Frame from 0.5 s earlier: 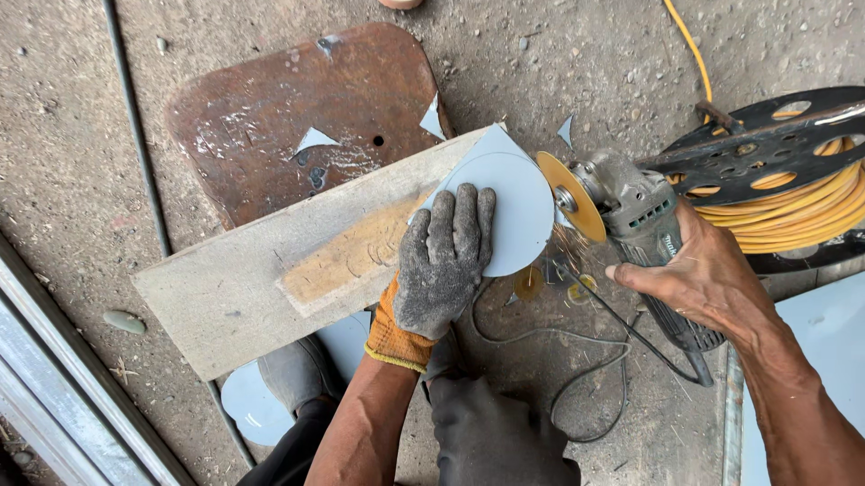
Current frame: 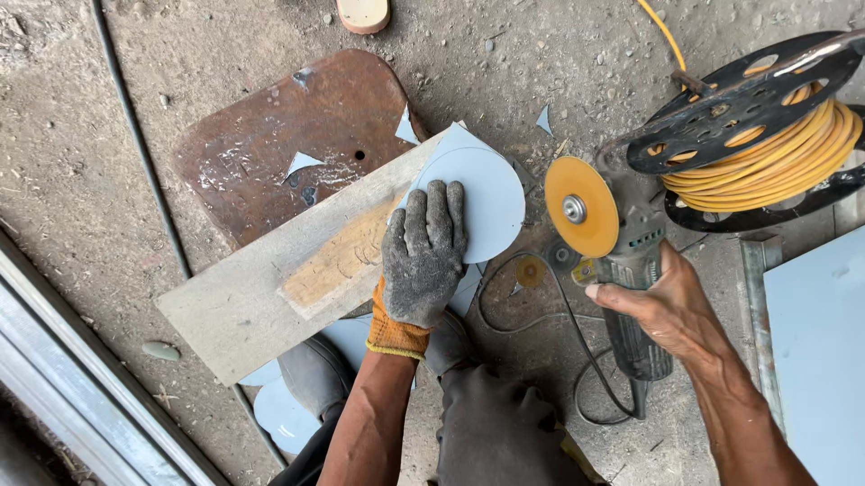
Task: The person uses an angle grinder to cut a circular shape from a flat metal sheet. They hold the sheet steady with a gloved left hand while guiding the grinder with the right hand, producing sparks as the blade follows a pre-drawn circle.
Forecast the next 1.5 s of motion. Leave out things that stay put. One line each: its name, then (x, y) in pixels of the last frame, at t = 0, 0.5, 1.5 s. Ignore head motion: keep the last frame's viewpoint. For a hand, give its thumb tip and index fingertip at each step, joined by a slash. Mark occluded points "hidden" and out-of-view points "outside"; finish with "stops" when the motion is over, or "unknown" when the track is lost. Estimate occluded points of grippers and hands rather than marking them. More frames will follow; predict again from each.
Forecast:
angle grinder with yellow disc: (630, 263) (610, 240) (618, 301)
right hand: (594, 296)/(609, 243) (580, 283)/(609, 218) (578, 326)/(615, 274)

